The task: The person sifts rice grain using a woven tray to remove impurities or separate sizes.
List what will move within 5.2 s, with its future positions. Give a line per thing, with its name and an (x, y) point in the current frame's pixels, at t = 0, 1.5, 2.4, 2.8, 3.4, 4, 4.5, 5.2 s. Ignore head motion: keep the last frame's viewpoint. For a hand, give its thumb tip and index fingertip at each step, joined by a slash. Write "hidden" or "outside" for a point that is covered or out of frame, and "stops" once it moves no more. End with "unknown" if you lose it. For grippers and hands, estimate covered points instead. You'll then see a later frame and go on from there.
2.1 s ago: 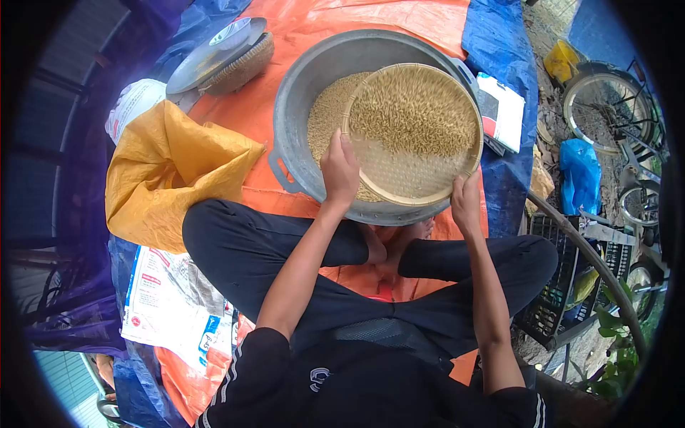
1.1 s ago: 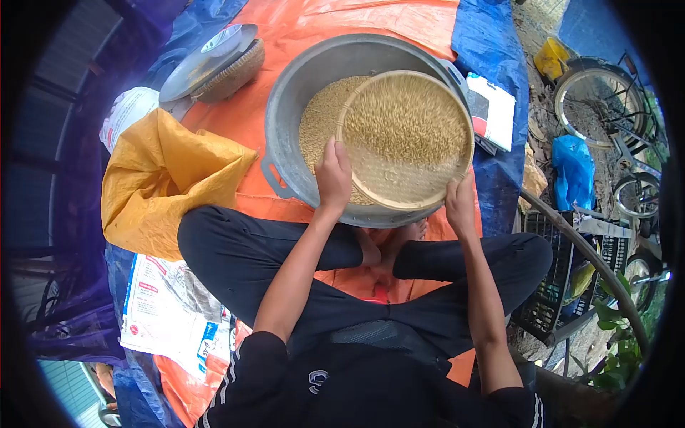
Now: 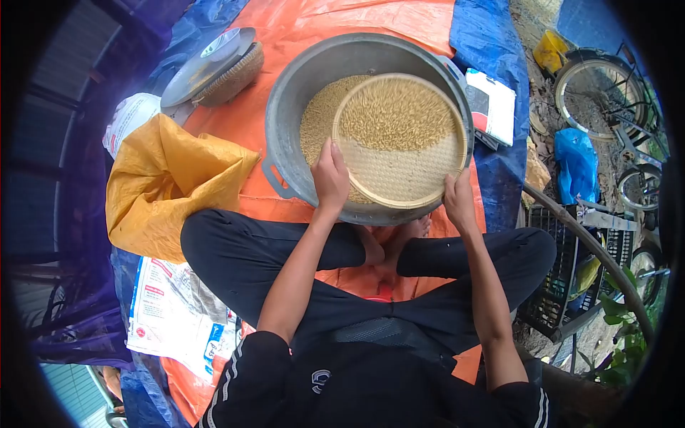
round woven bamboo tray: (399, 140) (399, 157) (185, 127) (122, 207) (127, 178) (399, 87) (358, 98) (295, 93)
yellow woven sack: (171, 184) (171, 184) (169, 204) (168, 222) (163, 218) (174, 174) (193, 175) (193, 175)
small metal cup: hidden hidden (385, 171) (385, 171) (385, 171) (385, 171) (385, 171) (396, 109)
left hand: (336, 145)/(341, 147) (343, 155)/(346, 162) (159, 249)/(161, 240) (125, 257)/(129, 246) (111, 245)/(103, 231) (88, 154)/(90, 153) (304, 55)/(310, 65) (255, 64)/(257, 68)
right hand: (447, 173)/(450, 178) (444, 181)/(446, 178) (216, 83)/(226, 73) (141, 189)/(135, 183) (150, 156)/(146, 139) (463, 105)/(474, 102) (426, 112)/(423, 119) (398, 126)/(409, 104)

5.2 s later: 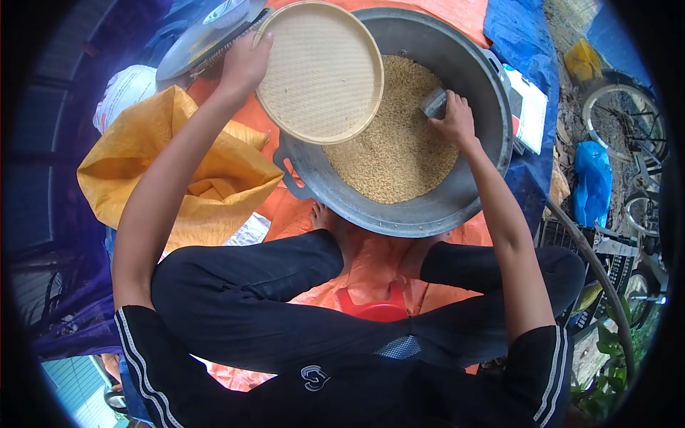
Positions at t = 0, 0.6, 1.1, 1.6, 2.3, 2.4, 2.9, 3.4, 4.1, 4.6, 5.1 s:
round woven bamboo tray: (318, 73) (323, 77) (317, 77) (312, 78) (312, 75) (310, 76) (310, 72) (379, 107) (383, 113) (383, 113) (434, 142)
small metal cup: (433, 104) (382, 171) (371, 165) (393, 108) (373, 180) (375, 170) (391, 137) (452, 74) (510, 110) (402, 190) hidden
right hand: (430, 121)/(446, 98) (388, 186)/(387, 155) (387, 152)/(374, 149) (396, 124)/(405, 96) (378, 170)/(368, 168) (380, 158)/(370, 163) (410, 122)/(389, 125) (449, 81)/(468, 61) (490, 131)/(538, 111) (464, 157)/(444, 156) (509, 169)/(492, 178)

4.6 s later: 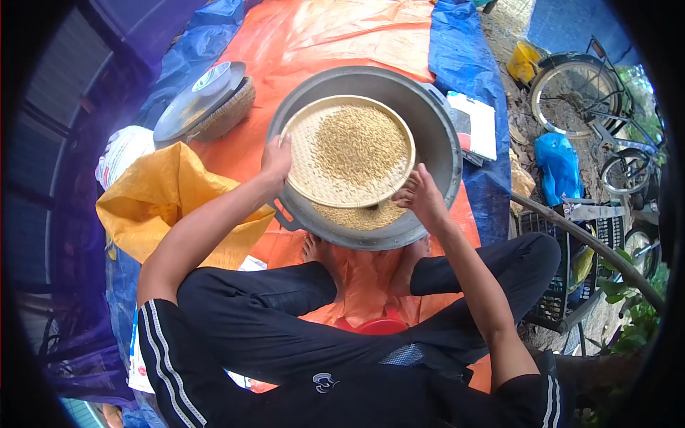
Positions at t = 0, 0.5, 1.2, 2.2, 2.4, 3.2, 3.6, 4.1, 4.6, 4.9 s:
round woven bamboo tray: (348, 152) (388, 163) (391, 162) (393, 166) (391, 188) (398, 166) (402, 163) (403, 165) (401, 168) (392, 186)
left hand: (288, 135)/(294, 140) (321, 140)/(334, 152) (325, 136)/(322, 150) (315, 152)/(316, 164) (319, 173)/(322, 185) (332, 165)/(332, 175) (332, 162)/(333, 170) (334, 162)/(335, 169) (336, 165)/(335, 171) (331, 171)/(330, 177)
right hand: (413, 168)/(400, 174) (453, 167)/(442, 179) (446, 178)/(438, 181) (453, 177)/(444, 188) (442, 190)/(438, 199) (449, 187)/(444, 184) (454, 183)/(449, 179) (450, 188)/(445, 185) (453, 187)/(447, 188) (440, 196)/(436, 203)

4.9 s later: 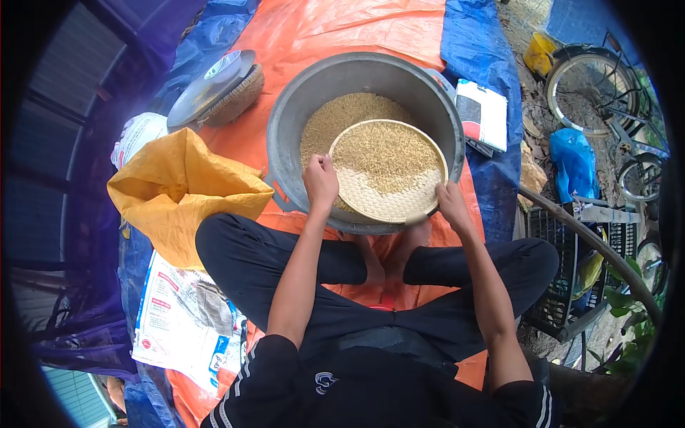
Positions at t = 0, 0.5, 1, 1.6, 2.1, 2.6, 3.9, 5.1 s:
round woven bamboo tray: (387, 171) (392, 173) (393, 166) (388, 173) (391, 168) (393, 172) (397, 159) (399, 172)
left hand: (325, 154)/(326, 161) (328, 154)/(327, 162) (330, 151)/(330, 158) (327, 158)/(328, 163) (327, 150)/(327, 156) (330, 153)/(331, 159) (333, 148)/(334, 153) (342, 160)/(341, 167)

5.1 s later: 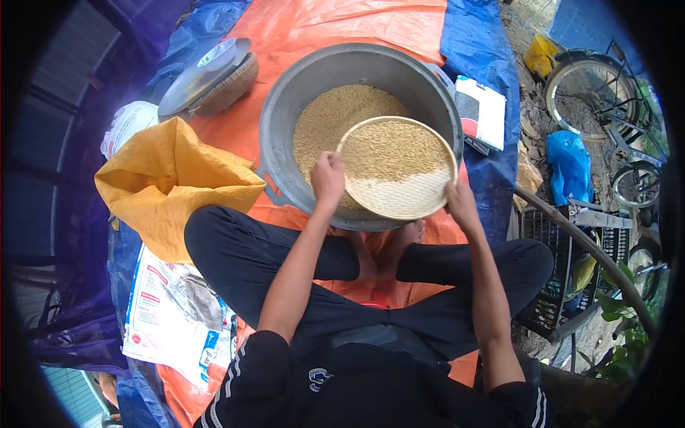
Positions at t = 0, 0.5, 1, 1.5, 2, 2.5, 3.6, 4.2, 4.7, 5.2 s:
round woven bamboo tray: (396, 168) (392, 162) (392, 161) (394, 162) (393, 165) (394, 164) (396, 161) stops
left hand: (337, 153)/(336, 160) (330, 142)/(330, 147) (330, 143)/(331, 148) (337, 145)/(335, 153) (333, 148)/(334, 154) (333, 145)/(332, 150) (336, 145)/(335, 144) (336, 150)/(337, 155) (336, 146)/(339, 152) (336, 145)/(336, 146)
right hand: (449, 182)/(445, 194) (442, 182)/(441, 182) (443, 180)/(442, 184) (443, 180)/(443, 182) (443, 181)/(444, 187) (446, 183)/(444, 186) (447, 181)/(448, 179) (447, 180)/(448, 183) (452, 177)/(451, 175) (450, 180)/(450, 183)

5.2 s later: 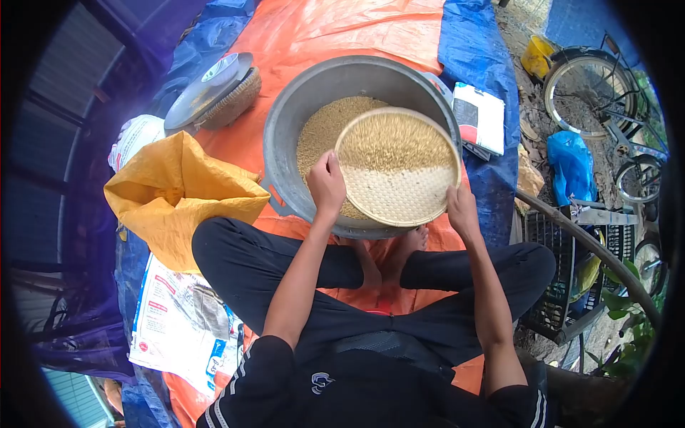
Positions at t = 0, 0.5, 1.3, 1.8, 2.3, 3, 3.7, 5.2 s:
left hand: (336, 156)/(336, 157) (338, 158)/(337, 157) (335, 153)/(336, 149) (341, 156)/(339, 149) (346, 161)/(348, 170) (335, 158)/(337, 158) (331, 149)/(330, 141) (341, 155)/(338, 142)

